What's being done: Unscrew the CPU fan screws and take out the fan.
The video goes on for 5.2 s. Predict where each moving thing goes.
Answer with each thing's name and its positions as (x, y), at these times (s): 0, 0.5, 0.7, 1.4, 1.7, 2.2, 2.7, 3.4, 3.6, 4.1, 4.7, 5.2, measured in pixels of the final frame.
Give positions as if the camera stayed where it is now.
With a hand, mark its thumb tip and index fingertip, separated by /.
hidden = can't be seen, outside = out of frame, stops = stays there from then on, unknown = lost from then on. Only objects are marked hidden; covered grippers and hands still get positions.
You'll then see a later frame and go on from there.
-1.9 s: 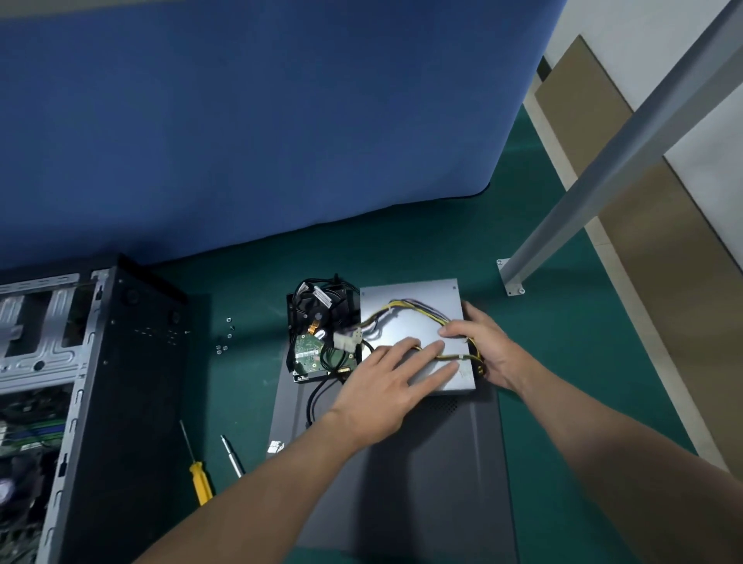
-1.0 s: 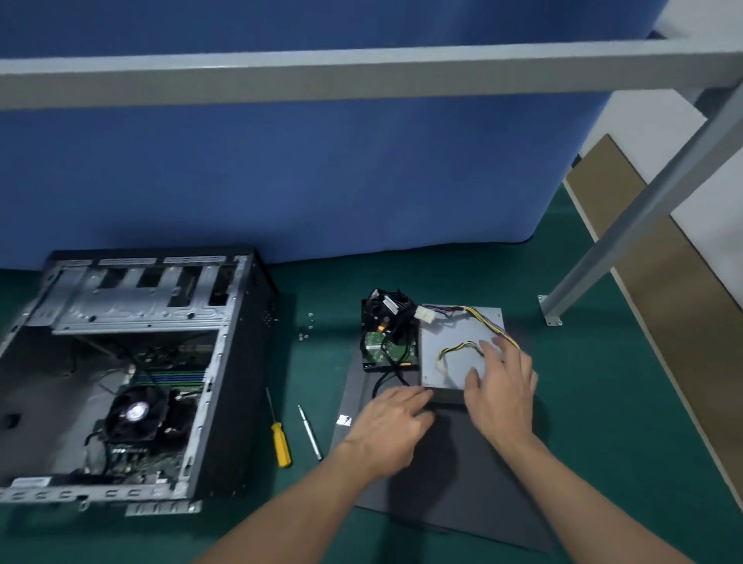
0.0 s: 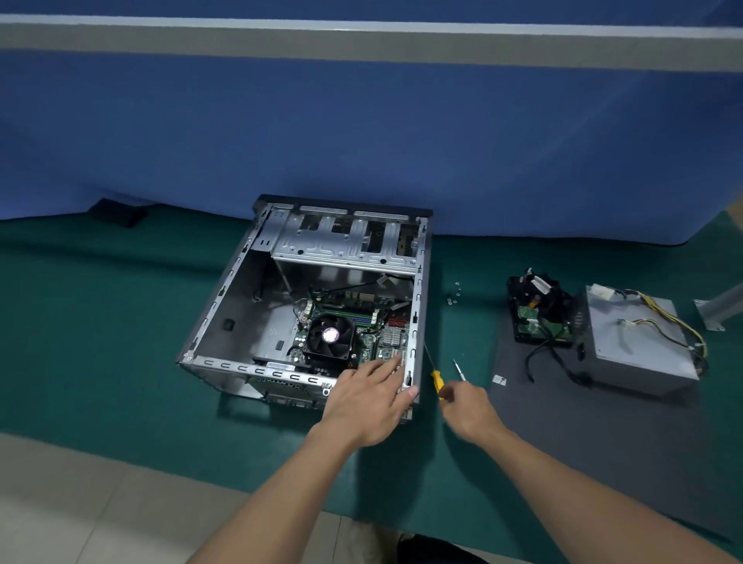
yellow-handled screwdriver: (438, 379) (432, 376) (435, 367) (427, 289) (388, 291) (383, 301) (378, 303) (379, 306) (379, 305) (369, 313) stops
left hand: (414, 386)/(407, 367) (416, 387)/(397, 354) (416, 389)/(393, 351) (329, 347)/(328, 303) (330, 348)/(331, 302) (351, 356)/(353, 306) (352, 357)/(357, 309) (352, 359)/(357, 309) (351, 359)/(358, 309) (352, 358)/(357, 309) (352, 358)/(358, 310) (363, 349)/(352, 322)
right hand: (447, 398)/(441, 395) (443, 383)/(442, 379) (441, 369)/(443, 372) (418, 280)/(417, 278) (376, 269)/(378, 282) (373, 280)/(376, 288) (370, 281)/(372, 288) (372, 286)/(375, 295) (372, 285)/(375, 295) (361, 298)/(374, 306) (364, 304)/(374, 300) (370, 298)/(365, 292)

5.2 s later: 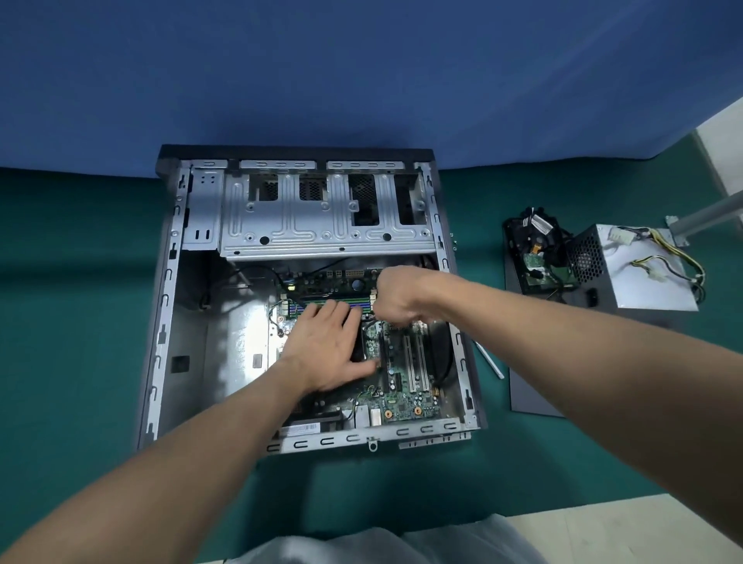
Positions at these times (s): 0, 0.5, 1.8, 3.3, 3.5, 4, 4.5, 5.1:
yellow-handled screwdriver: (381, 312) (368, 316) (369, 318) (378, 309) (380, 311) (386, 317) (370, 318) (367, 319)
right hand: (388, 298)/(391, 300) (369, 312)/(381, 316) (355, 314)/(378, 313) (357, 283)/(361, 295) (376, 306)/(377, 318) (371, 304)/(373, 316) (370, 316)/(376, 311) (352, 317)/(364, 320)

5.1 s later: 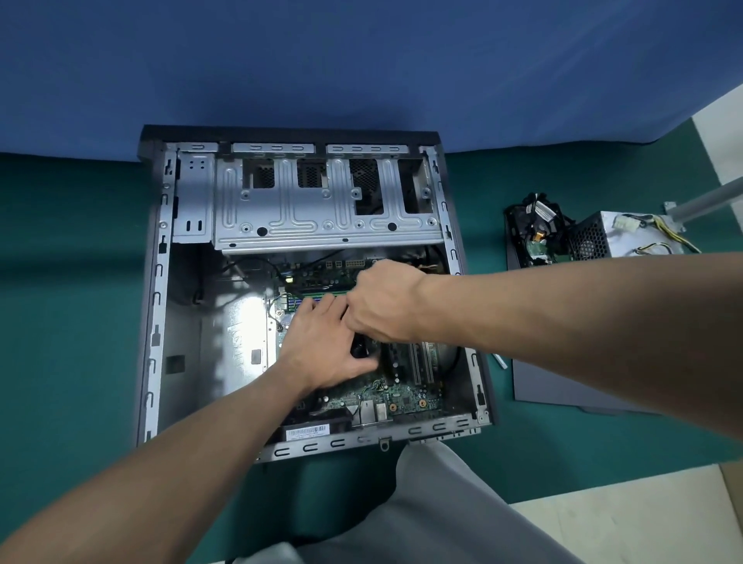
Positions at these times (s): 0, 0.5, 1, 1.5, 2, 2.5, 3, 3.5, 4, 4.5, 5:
yellow-handled screwdriver: (374, 314) (384, 305) (395, 309) (379, 310) (379, 310) (385, 301) (394, 307) (377, 304) (381, 318) (384, 316) (384, 308)
right hand: (358, 313)/(371, 315) (386, 294)/(389, 300) (387, 299)/(390, 320) (372, 304)/(382, 303) (368, 304)/(387, 306) (382, 292)/(387, 299) (388, 296)/(388, 310) (363, 294)/(374, 297) (369, 317)/(386, 322) (392, 305)/(383, 306) (363, 285)/(363, 296)

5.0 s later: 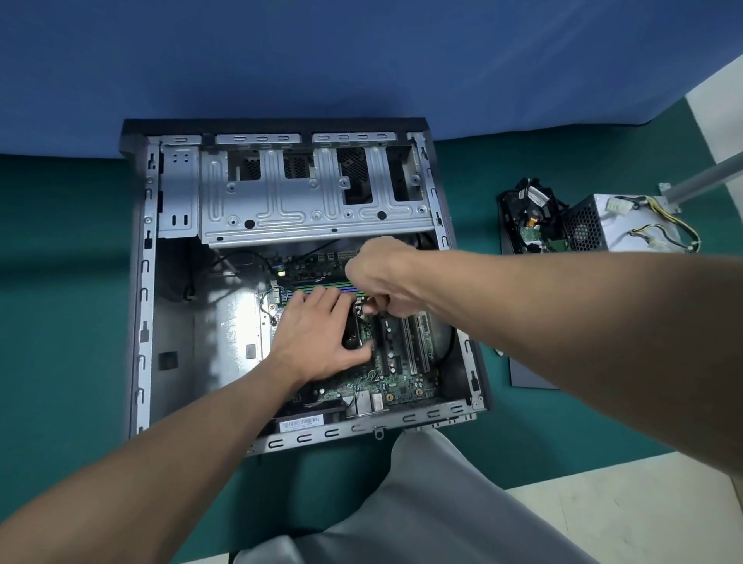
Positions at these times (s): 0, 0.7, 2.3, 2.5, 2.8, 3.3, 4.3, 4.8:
yellow-handled screwdriver: (375, 297) (381, 298) hidden (363, 284) (381, 288) (366, 293) (376, 291) (391, 295)
left hand: (372, 340)/(343, 304) (373, 340)/(340, 306) (366, 339)/(330, 316) (364, 339)/(332, 311) (366, 341)/(337, 303) stops
right hand: (354, 275)/(353, 285) (370, 297)/(368, 309) unknown

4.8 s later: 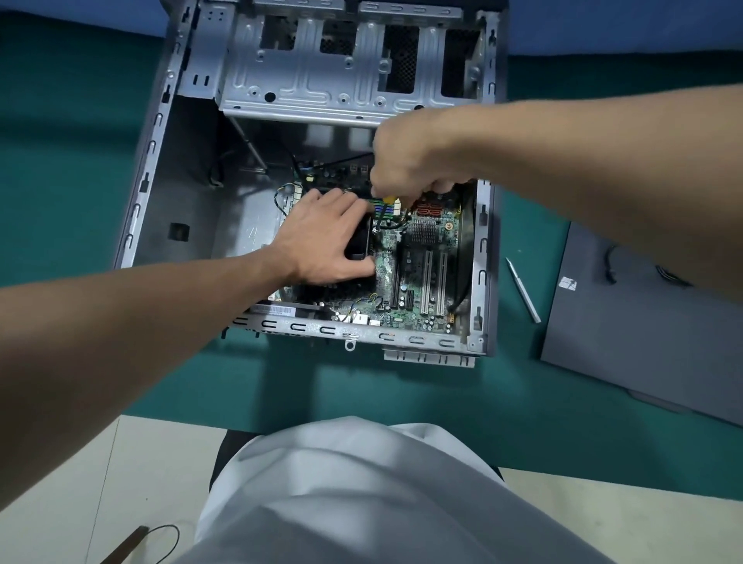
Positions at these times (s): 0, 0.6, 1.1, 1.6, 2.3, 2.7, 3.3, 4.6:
yellow-handled screwdriver: (405, 201) (395, 200) (374, 204) (371, 201) (369, 203) (394, 204) (396, 200) (398, 209)
right hand: (377, 180)/(400, 198) (386, 183)/(403, 206) (368, 195)/(385, 191) (367, 185)/(389, 184) (365, 195)/(380, 195) (394, 195)/(386, 207) (395, 186)/(394, 209) (396, 198)/(393, 222)

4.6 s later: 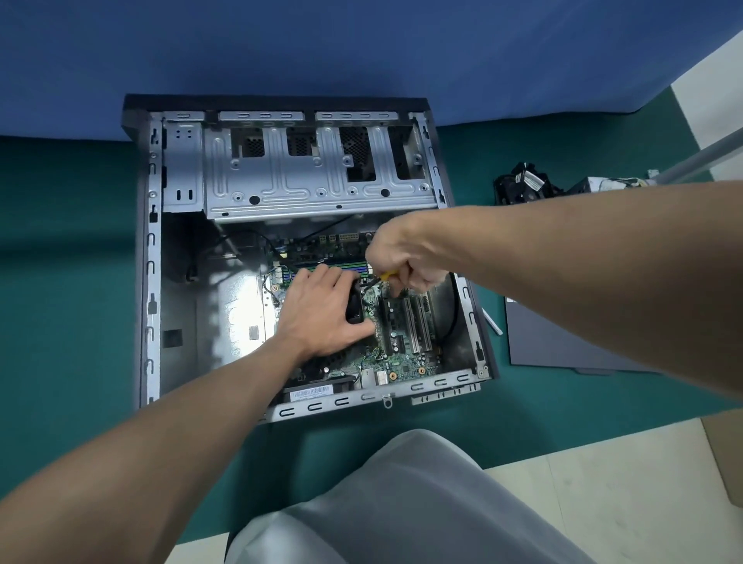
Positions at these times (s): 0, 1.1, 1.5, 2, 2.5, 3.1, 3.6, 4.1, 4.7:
yellow-handled screwdriver: (388, 276) (372, 267) (376, 267) (386, 268) (370, 268) (374, 269) (380, 265) (402, 267) (420, 282)
left hand: (374, 318)/(349, 280) (372, 317)/(346, 284) (373, 318)/(347, 281) (374, 318)/(349, 277) (372, 318)/(347, 285) (373, 317)/(345, 282) (373, 317)/(345, 283) (389, 329)/(347, 276) (375, 335)/(349, 278)
right hand: (385, 267)/(385, 286) (364, 260)/(381, 261) (379, 261)/(390, 264) (383, 256)/(383, 273) (348, 266)/(377, 267) (363, 264)/(383, 272) (377, 253)/(385, 259) (392, 267)/(424, 259) (406, 266)/(418, 282)

